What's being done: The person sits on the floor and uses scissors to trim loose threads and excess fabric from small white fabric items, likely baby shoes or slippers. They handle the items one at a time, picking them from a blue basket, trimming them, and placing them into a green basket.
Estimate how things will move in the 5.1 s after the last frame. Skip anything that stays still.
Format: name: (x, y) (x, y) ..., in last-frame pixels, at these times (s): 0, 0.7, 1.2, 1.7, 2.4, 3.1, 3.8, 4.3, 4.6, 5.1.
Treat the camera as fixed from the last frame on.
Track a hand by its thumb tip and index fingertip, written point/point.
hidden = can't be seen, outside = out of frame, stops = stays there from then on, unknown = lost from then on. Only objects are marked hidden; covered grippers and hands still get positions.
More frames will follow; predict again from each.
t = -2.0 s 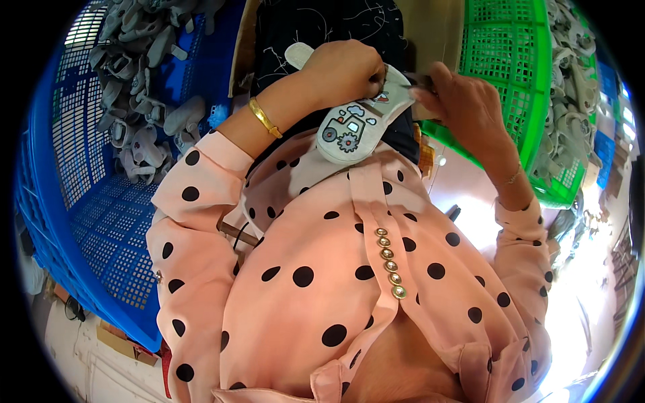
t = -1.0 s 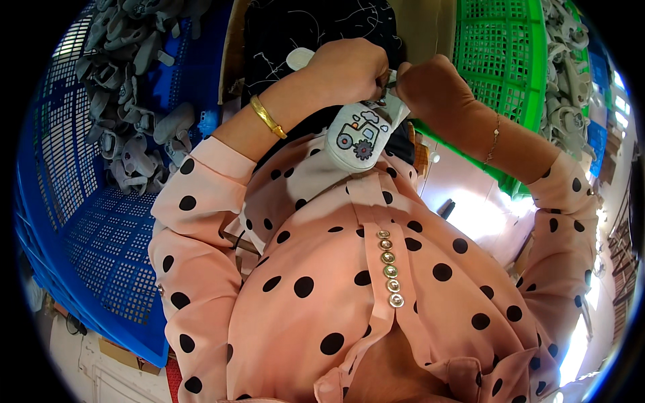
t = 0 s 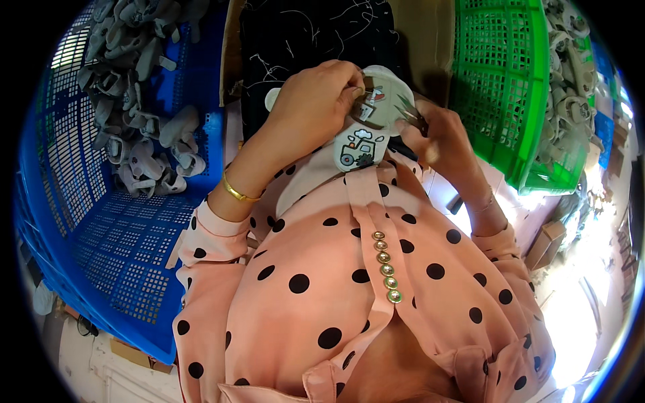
white baby shoe upper with tractor print: (371, 121) (356, 112) (341, 170) (340, 171) (344, 168) (344, 137) (341, 111) (345, 112) stops
small metal thread snips: (413, 116) (404, 80) (368, 122) (346, 125) (358, 103) (369, 82) (375, 72) (380, 79) (365, 99) (356, 95)
left hand: (355, 89)/(352, 87) (336, 75)/(343, 61) (318, 139)/(325, 138) (313, 142)/(322, 135) (318, 144)/(325, 133) (284, 80)/(289, 68) (336, 104)/(336, 93) (334, 105)/(331, 102) (337, 103)/(334, 99) (337, 100)/(335, 96)
right hand: (399, 129)/(413, 123) (376, 82)/(380, 81) (340, 130)/(347, 123) (340, 139)/(373, 121) (344, 136)/(358, 118) (351, 94)/(366, 97) (358, 76)/(358, 88) (364, 91)/(386, 81) (368, 111)/(393, 97) (395, 104)/(384, 97)

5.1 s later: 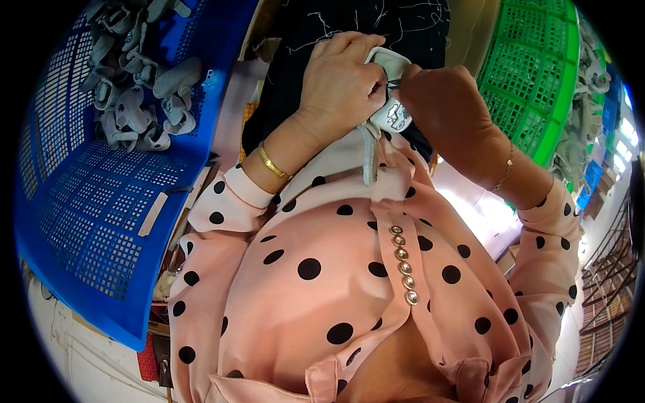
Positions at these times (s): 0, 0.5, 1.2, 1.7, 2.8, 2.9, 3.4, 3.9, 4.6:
white baby shoe upper with tractor print: (386, 99) (386, 98) (360, 84) (404, 108) hidden hidden hidden hidden hidden
white baby shoe upper with tractor print: hidden hidden hidden hidden (164, 2) (164, 2) (186, 12) outside (422, 88)
small metal thread snips: (395, 86) (399, 84) (417, 115) (427, 140) (482, 26) (491, 37) (501, 53) (488, 11) (442, 85)
left hand: (379, 85)/(376, 80) (378, 89)/(374, 82) (386, 126)/(370, 108) (416, 134)/(423, 105) (194, 18)/(185, 9) (184, 18)/(177, 7) (191, 23)/(174, 16) outside (478, 356)/(500, 314)
right hand: (430, 106)/(424, 96) (415, 98)/(428, 90) (405, 113)/(412, 103) (409, 148)/(424, 127) (471, 16)/(449, 17) (479, 27)/(458, 26) (496, 45)/(481, 48) outside (422, 83)/(395, 98)

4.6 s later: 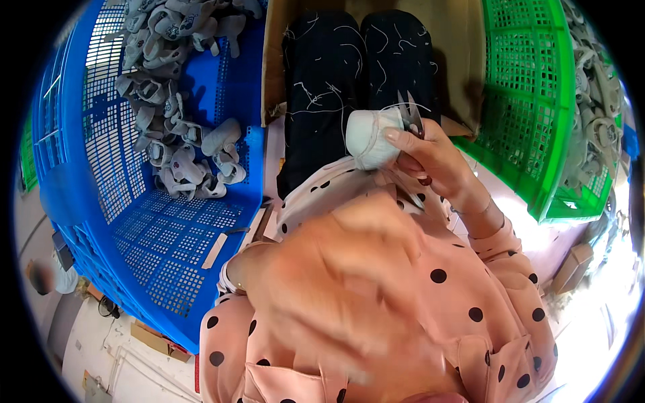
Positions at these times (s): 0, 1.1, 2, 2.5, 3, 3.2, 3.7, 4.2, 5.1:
white baby shoe upper with tractor print: (377, 139) (383, 146) (397, 152) (399, 144) (406, 148) (400, 143) (395, 143) (392, 145) (386, 150)
small metal thread snips: (412, 121) (390, 125) (416, 113) (431, 104) (412, 112) (404, 101) (398, 101) (428, 107) (422, 110)
left hand: (373, 367)/(402, 339) (370, 110)/(364, 109) (387, 165)/(402, 116) (370, 122)/(370, 104) (373, 134)/(368, 133) (356, 112)/(356, 119) (364, 101)/(363, 105) (379, 140)/(375, 120) (370, 138)/(366, 137)
right hand: (388, 128)/(375, 145) (384, 135)/(406, 127) (397, 133)/(406, 101) (407, 121)/(416, 106) (398, 127)/(414, 113) (389, 125)/(409, 110) (385, 124)/(405, 110) (401, 121)/(404, 110) (397, 127)/(414, 117)

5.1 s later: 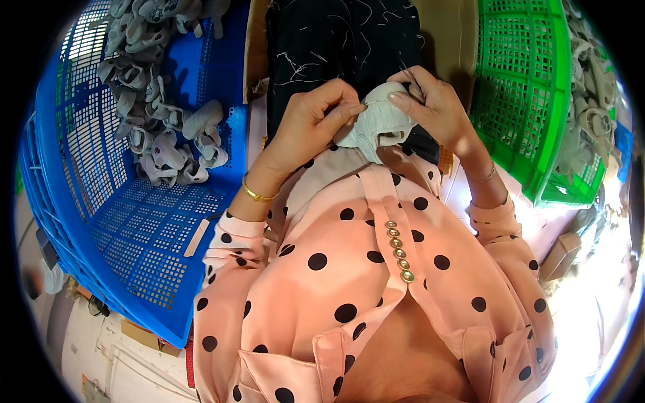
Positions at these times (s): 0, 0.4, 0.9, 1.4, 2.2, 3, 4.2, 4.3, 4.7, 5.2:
white baby shoe upper with tractor print: (377, 121) (377, 123) (386, 123) (392, 124) (390, 115) (381, 137) (370, 130) (376, 130) stops
small metal thread snips: (414, 84) (419, 88) (417, 91) (416, 101) (407, 67) (423, 80) (404, 78) (404, 78) (417, 86) (396, 109)
left hand: (360, 110)/(355, 109) (353, 103)/(352, 102) (383, 102)/(361, 98) (392, 82)/(378, 107) (359, 137)/(397, 133) (369, 135)/(365, 116) (357, 108)/(350, 85) (371, 124)/(372, 100) (376, 107)/(373, 102) (376, 103)/(372, 103)
right hand: (388, 100)/(405, 91) (392, 102)/(408, 89) (393, 101)/(406, 86) (410, 112)/(444, 110) (402, 82)/(414, 86) (403, 86)/(396, 107) (386, 83)/(391, 107) (385, 83)/(392, 107) (404, 102)/(426, 100) (397, 120)/(429, 119)

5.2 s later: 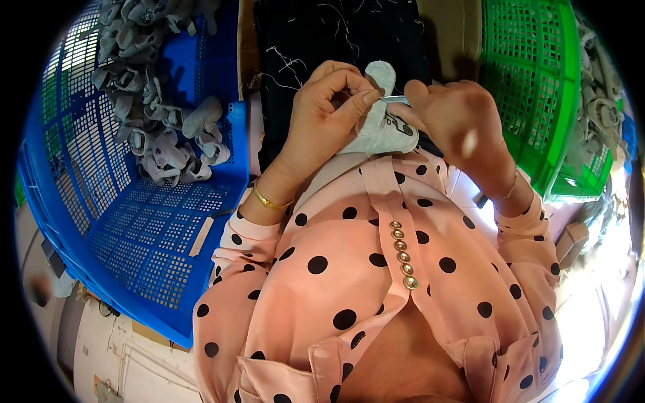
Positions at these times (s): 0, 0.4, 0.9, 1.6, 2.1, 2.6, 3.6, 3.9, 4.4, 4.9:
white baby shoe upper with tractor print: (377, 123) (374, 119) (376, 120) (369, 121) (366, 70) (381, 129) (377, 110) (387, 99) (377, 110) (378, 110)
small metal thread snips: (397, 100) (432, 73) (421, 84) (412, 70) (449, 109) (444, 77) (421, 62) (421, 61) (420, 57) (398, 68)
left hand: (375, 94)/(371, 93) (379, 89)/(372, 46) (383, 77)/(383, 69) (357, 80)/(357, 62) (398, 129)/(401, 109) (381, 119)/(378, 102) (366, 86)/(364, 81) (371, 105)/(386, 96) (368, 84)/(364, 72) (370, 83)/(367, 74)
right hand: (398, 111)/(432, 109) (423, 84)/(445, 90) (412, 97)/(453, 98) (396, 86)/(413, 81) (397, 108)/(435, 96) (419, 83)/(407, 97) (395, 67)/(394, 72) (394, 58)/(399, 58) (394, 60)/(391, 65) (399, 81)/(434, 77)

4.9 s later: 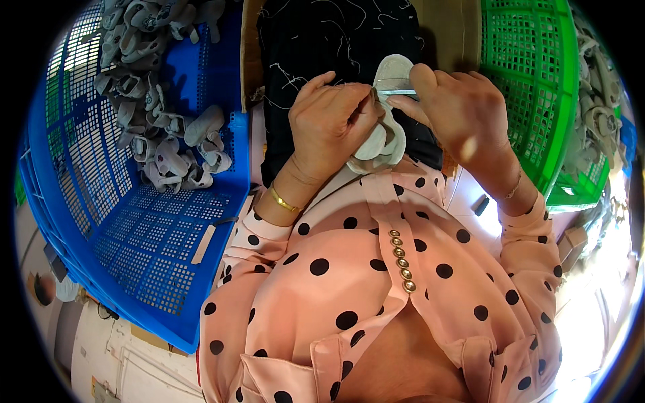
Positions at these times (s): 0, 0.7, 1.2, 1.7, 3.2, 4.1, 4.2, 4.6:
white baby shoe upper with tractor print: (379, 129) (376, 126) (376, 126) (371, 128) (349, 158) (359, 149) (357, 151) (349, 154)
small metal thread snips: (399, 88) (392, 82) (387, 80) (418, 78) (362, 127) (378, 97) (379, 98) (378, 106)
left hand: (372, 101)/(369, 94) (374, 94)/(364, 85) (372, 89)/(365, 85) (348, 106)/(344, 89) (346, 141)/(349, 136) (345, 133)/(335, 122) (334, 131)/(328, 122) (350, 121)/(343, 131)
right hand: (399, 100)/(433, 97) (397, 91)/(428, 86) (395, 89)/(425, 88) (390, 91)/(422, 78) (361, 138)/(396, 130) (356, 112)/(364, 121) (358, 113)/(364, 123) (354, 115)/(359, 116)

